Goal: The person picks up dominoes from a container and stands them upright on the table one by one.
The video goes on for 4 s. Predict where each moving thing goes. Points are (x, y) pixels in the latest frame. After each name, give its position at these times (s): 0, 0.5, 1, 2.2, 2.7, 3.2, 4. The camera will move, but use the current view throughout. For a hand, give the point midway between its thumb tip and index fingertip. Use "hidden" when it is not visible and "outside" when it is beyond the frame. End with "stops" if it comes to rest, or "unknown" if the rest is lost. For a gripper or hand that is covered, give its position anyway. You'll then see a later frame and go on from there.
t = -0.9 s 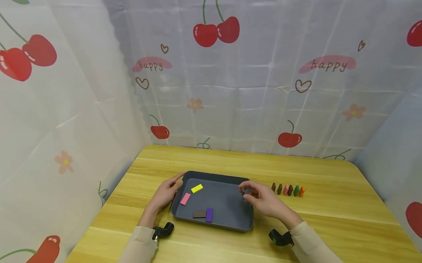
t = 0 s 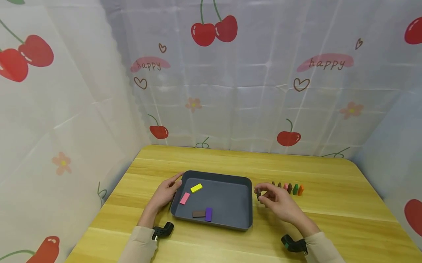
brown domino: (258, 196) (268, 194) (278, 193) (279, 198) stops
right hand: (258, 194) (268, 191) (278, 188) (280, 196) stops

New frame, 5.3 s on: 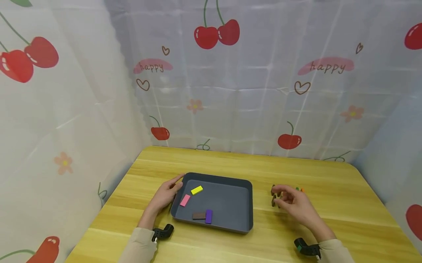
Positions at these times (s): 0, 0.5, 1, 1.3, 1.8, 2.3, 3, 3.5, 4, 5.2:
purple domino: (208, 216) (208, 216) (208, 216) (208, 216) (208, 216) (208, 216) (208, 216) (208, 215) (209, 210) (212, 201)
right hand: (275, 194) (261, 197) (242, 195) (233, 194) (220, 192) (213, 193) (208, 209) (210, 212) (211, 207) (210, 202)

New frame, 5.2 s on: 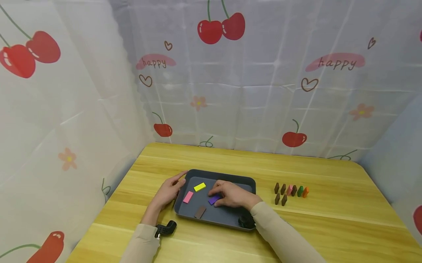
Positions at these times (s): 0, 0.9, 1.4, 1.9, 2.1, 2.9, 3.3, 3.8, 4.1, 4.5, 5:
purple domino: (214, 199) (214, 200) (214, 193) (216, 188) (219, 186) (234, 186) (241, 191) (255, 193) (264, 194) (276, 195) (290, 193)
right hand: (212, 200) (213, 200) (213, 195) (217, 189) (219, 188) (233, 187) (241, 192) (255, 194) (263, 195) (275, 196) (289, 193)

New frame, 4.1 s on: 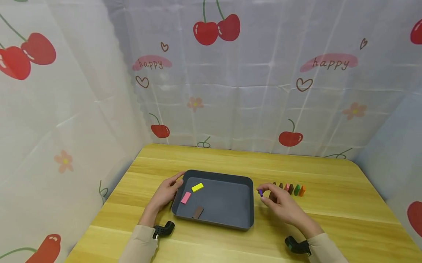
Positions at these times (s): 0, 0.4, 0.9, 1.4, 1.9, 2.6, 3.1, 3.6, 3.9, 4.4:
purple domino: (260, 193) (273, 194) (287, 192) (290, 195) (289, 198) stops
right hand: (260, 194) (272, 195) (286, 191) (290, 193) (289, 197) (288, 198) (289, 198) (288, 197) (289, 196) (278, 193)

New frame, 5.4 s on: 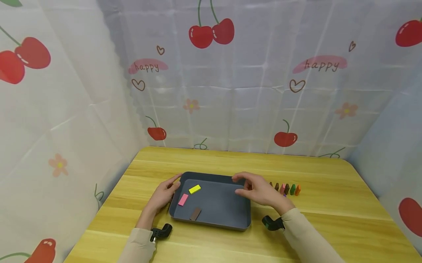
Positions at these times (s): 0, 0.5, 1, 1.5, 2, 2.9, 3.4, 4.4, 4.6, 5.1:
brown domino: (196, 214) (196, 214) (196, 214) (196, 214) (196, 214) (196, 214) (195, 213) (200, 207) (201, 206) (200, 203)
right hand: (235, 186) (223, 185) (214, 189) (206, 195) (200, 202) (197, 210) (197, 211) (200, 207) stops

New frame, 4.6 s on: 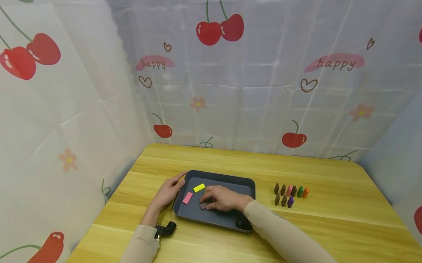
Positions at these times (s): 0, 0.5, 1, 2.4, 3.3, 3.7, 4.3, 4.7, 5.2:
brown domino: (205, 205) (205, 202) (208, 196) (220, 190) (241, 192) (250, 193) (262, 195) (271, 194) (284, 192)
right hand: (205, 206) (205, 204) (207, 198) (220, 191) (240, 191) (249, 194) (261, 194) (271, 192) (284, 189)

